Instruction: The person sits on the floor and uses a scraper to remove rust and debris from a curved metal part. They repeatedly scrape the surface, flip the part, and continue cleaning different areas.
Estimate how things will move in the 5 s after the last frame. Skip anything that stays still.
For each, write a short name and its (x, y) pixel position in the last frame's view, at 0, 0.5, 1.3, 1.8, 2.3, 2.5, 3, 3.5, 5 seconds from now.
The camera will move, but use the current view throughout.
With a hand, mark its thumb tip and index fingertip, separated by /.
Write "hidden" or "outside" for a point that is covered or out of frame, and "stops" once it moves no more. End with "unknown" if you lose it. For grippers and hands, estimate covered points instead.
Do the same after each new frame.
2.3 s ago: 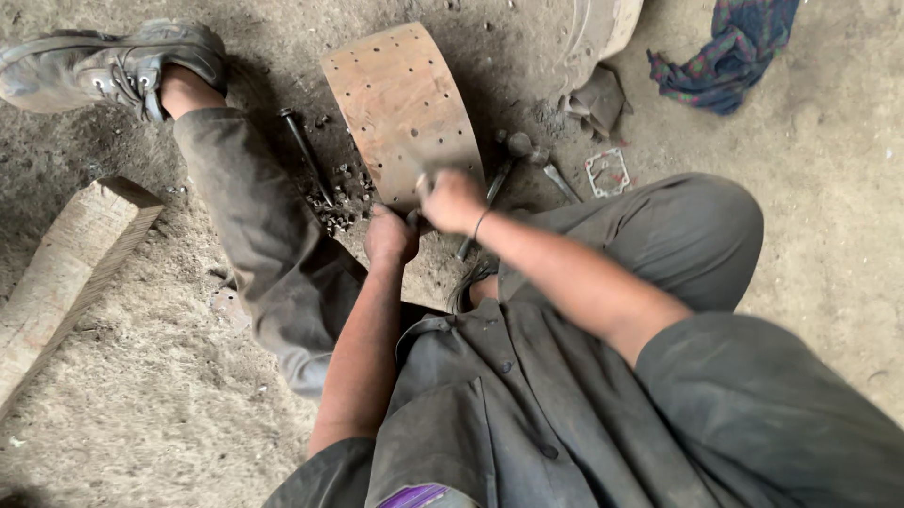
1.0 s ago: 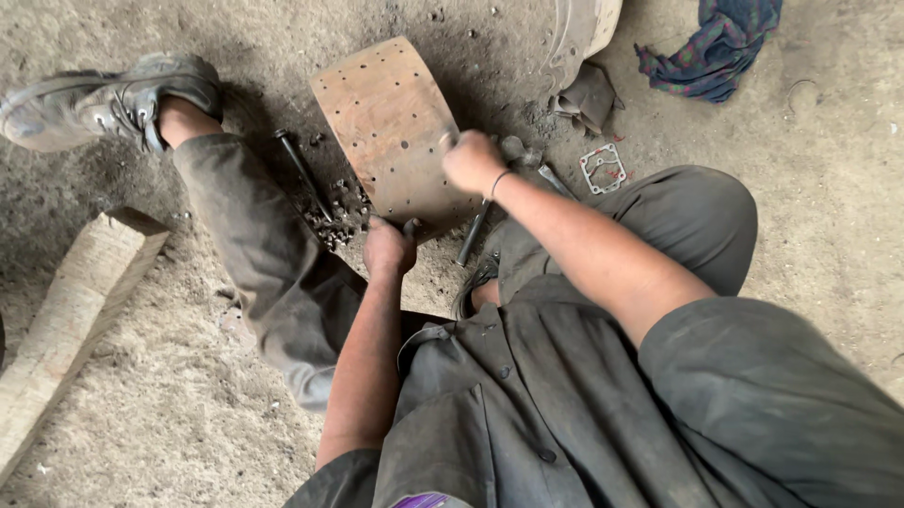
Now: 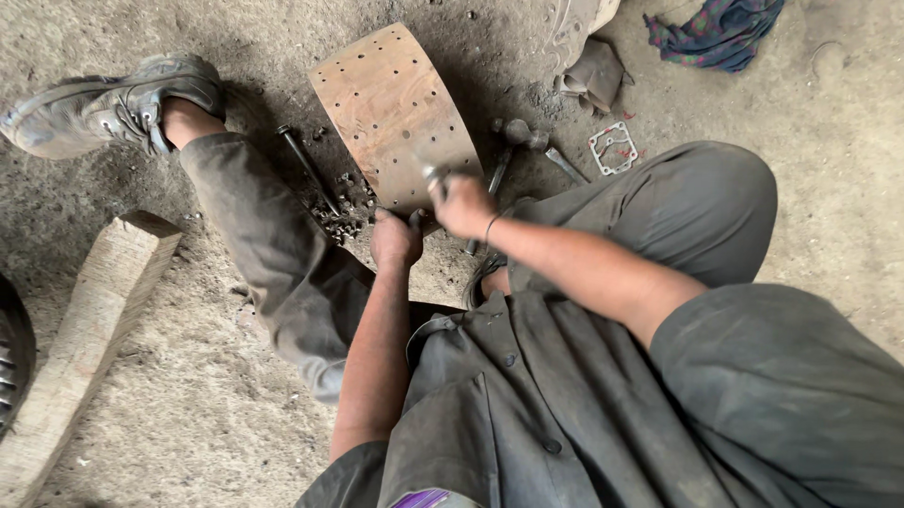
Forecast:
knife-like metal scraper: (427, 169) (455, 123) (438, 116) (415, 188) (429, 166) (447, 155) (423, 181) (508, 117) (470, 119)
right hand: (433, 176)/(445, 197) (446, 165)/(451, 190) (435, 152)/(444, 182) (432, 165)/(447, 188) (438, 169)/(449, 192) (447, 158)/(458, 183) (439, 177)/(449, 192) (487, 140)/(485, 168) (468, 131)/(480, 151)

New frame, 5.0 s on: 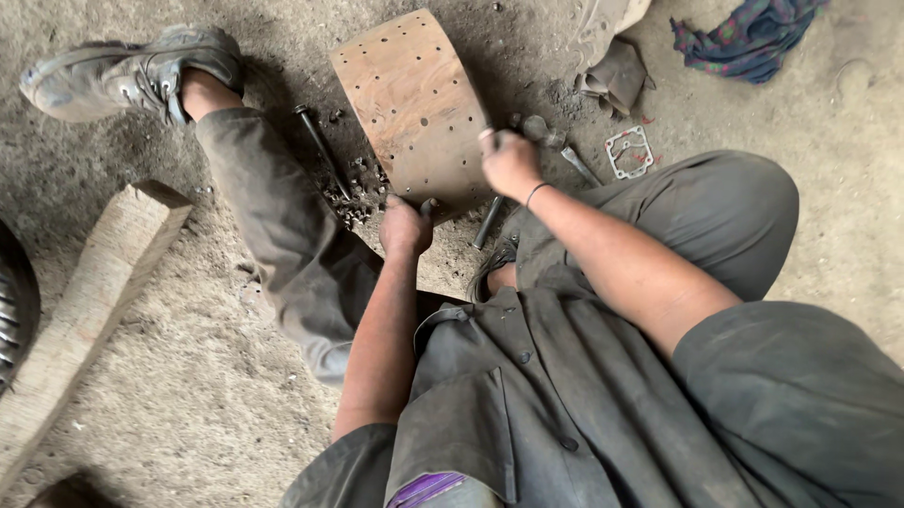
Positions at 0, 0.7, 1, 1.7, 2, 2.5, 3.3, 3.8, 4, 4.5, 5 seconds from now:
curved rusty perforated brake shoe: (414, 110) (428, 104) (431, 106) (437, 109) (432, 105) (422, 118) stops
knife-like metal scraper: (483, 124) (429, 153) (418, 164) (428, 170) (427, 167) (440, 183) (437, 186) (419, 95) (393, 140) (427, 86) (413, 146)
left hand: (433, 202)/(397, 204) (444, 202)/(409, 206) (443, 203)/(410, 205) (447, 200)/(414, 204) (444, 200)/(412, 206) (354, 159)/(343, 154) (301, 165)/(305, 170) (310, 163)/(313, 165) (315, 162)/(320, 161) (319, 162)/(324, 162) (331, 164)/(335, 167)
right hand: (481, 135)/(490, 157) (451, 166)/(461, 180) (438, 163)/(450, 175) (448, 169)/(461, 178) (451, 172)/(462, 181) (451, 181)/(465, 185) (453, 181)/(470, 184) (428, 134)/(438, 151) (415, 139)/(431, 155) (424, 147)/(433, 155) (434, 149)/(450, 161)

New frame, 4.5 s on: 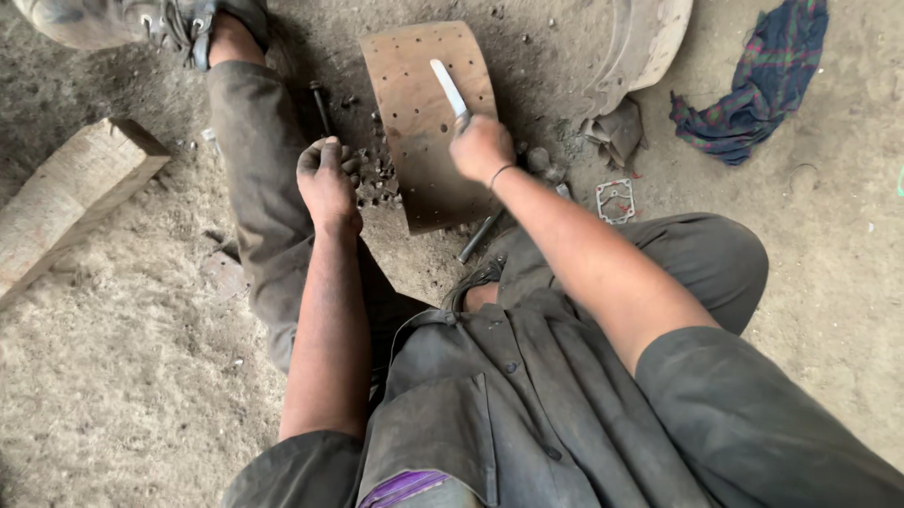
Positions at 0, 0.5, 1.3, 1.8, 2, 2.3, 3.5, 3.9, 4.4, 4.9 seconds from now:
knife-like metal scraper: (452, 93) (424, 147) (450, 95) (428, 109) (423, 120) (433, 118) (465, 136) (479, 118) (456, 118) (419, 143)
left hand: (330, 139)/(333, 141) (340, 144)/(342, 148) (404, 186)/(376, 171) (413, 198)/(382, 186) (417, 199)/(382, 185) (417, 200)/(381, 188) (418, 221)/(383, 202) stops
right hand: (436, 150)/(441, 160) (446, 155)/(457, 170) (448, 143)/(454, 162) (446, 134)/(454, 150) (449, 129)/(455, 141) (448, 138)/(454, 148) (466, 167)/(469, 182) (467, 156)/(471, 171) (454, 154)/(456, 169) (442, 160)/(448, 174)

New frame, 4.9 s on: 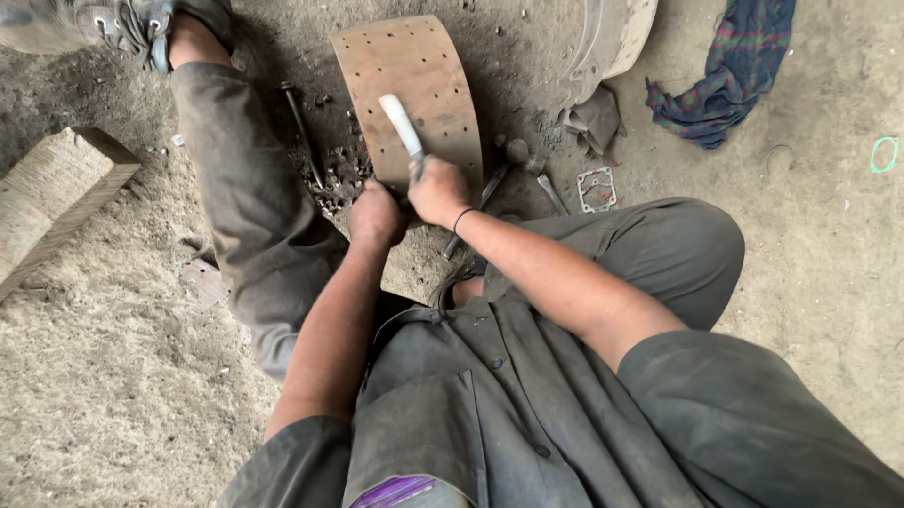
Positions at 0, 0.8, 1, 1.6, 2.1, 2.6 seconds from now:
knife-like metal scraper: (404, 130) (390, 133) (445, 94) (432, 111) (387, 144) (397, 140)
right hand: (428, 147)/(435, 162) (413, 152)/(422, 166) (439, 134)/(441, 147) (443, 139)/(448, 154) (400, 175)/(411, 185) (417, 162)/(428, 174)

